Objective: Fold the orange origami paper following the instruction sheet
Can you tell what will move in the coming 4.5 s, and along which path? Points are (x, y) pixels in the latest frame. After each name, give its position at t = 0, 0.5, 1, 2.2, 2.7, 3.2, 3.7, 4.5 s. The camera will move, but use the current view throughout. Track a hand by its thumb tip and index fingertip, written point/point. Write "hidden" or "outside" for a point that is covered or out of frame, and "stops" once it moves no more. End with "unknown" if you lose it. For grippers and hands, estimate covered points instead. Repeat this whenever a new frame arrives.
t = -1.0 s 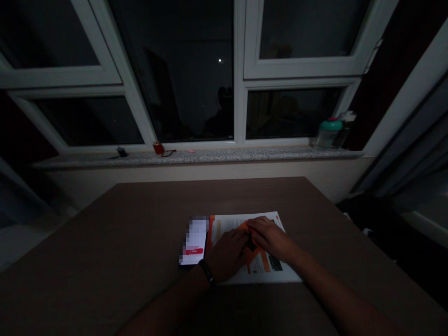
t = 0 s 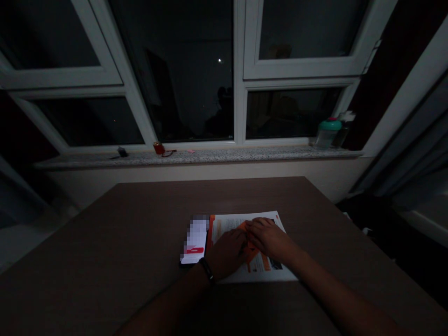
right hand: (250, 237)/(244, 229) (250, 247)/(243, 226) (252, 239)/(244, 225) (252, 236)/(245, 225) stops

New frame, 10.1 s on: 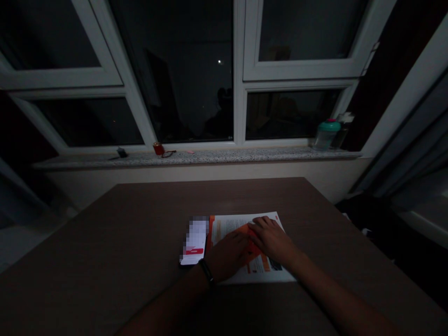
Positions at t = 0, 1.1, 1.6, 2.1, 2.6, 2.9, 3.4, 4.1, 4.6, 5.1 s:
right hand: (251, 236)/(247, 226) (252, 234)/(249, 228) (253, 234)/(248, 227) (252, 235)/(247, 227) (256, 234)/(248, 230) (256, 233)/(245, 230) (255, 235)/(246, 235) (256, 239)/(251, 245) (260, 245)/(259, 255) (270, 230)/(266, 226)

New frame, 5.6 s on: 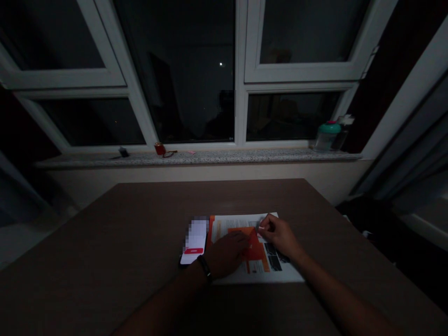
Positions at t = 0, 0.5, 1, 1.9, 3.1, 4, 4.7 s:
small pink creasing tool: (261, 229) (256, 227) (256, 226) (255, 228) (254, 239) (255, 237) (255, 234)
left hand: (243, 253)/(253, 252) (242, 255)/(253, 252) (242, 255)/(252, 253) (246, 253)/(255, 239) (247, 255)/(255, 246) stops
right hand: (260, 230)/(263, 229) (257, 228)/(259, 230) (259, 227)/(259, 231) (255, 234)/(258, 234) (256, 249)/(261, 247) (256, 240)/(258, 238) (256, 239)/(260, 240)

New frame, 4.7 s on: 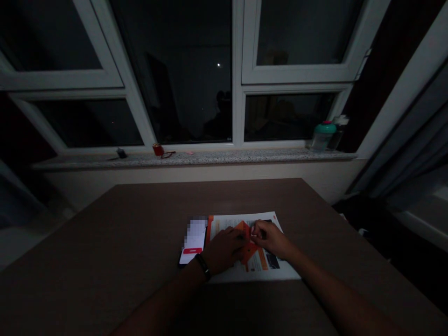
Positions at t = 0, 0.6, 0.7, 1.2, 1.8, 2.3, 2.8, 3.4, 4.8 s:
left hand: (245, 252)/(251, 247) (244, 251)/(251, 246) (244, 252)/(251, 246) (244, 253)/(252, 248) (246, 254)/(252, 251) (244, 254)/(252, 251) (246, 256)/(250, 253) (246, 258)/(246, 251) (249, 260)/(247, 251)
right hand: (254, 238)/(258, 239) (254, 241)/(259, 241) (254, 240)/(259, 240) (255, 238)/(258, 240) (255, 241)/(258, 242) (254, 240)/(257, 240) (257, 225)/(259, 228) (255, 230)/(256, 235) (262, 230)/(260, 230)

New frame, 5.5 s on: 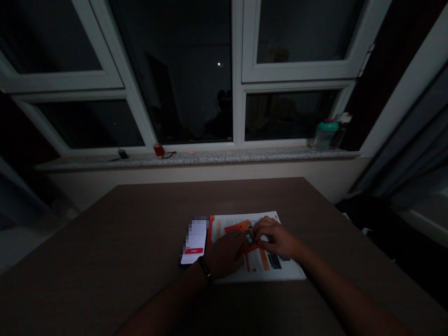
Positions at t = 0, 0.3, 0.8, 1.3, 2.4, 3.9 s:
left hand: (240, 255)/(244, 251) (248, 260)/(252, 247) (247, 255)/(257, 245) (248, 255)/(254, 247) (246, 253)/(253, 246) (240, 254)/(248, 252)
right hand: (258, 242)/(257, 244) (257, 233)/(255, 234) (256, 230)/(252, 226) (254, 238)/(245, 232) (249, 237)/(242, 231) (250, 245)/(242, 231)

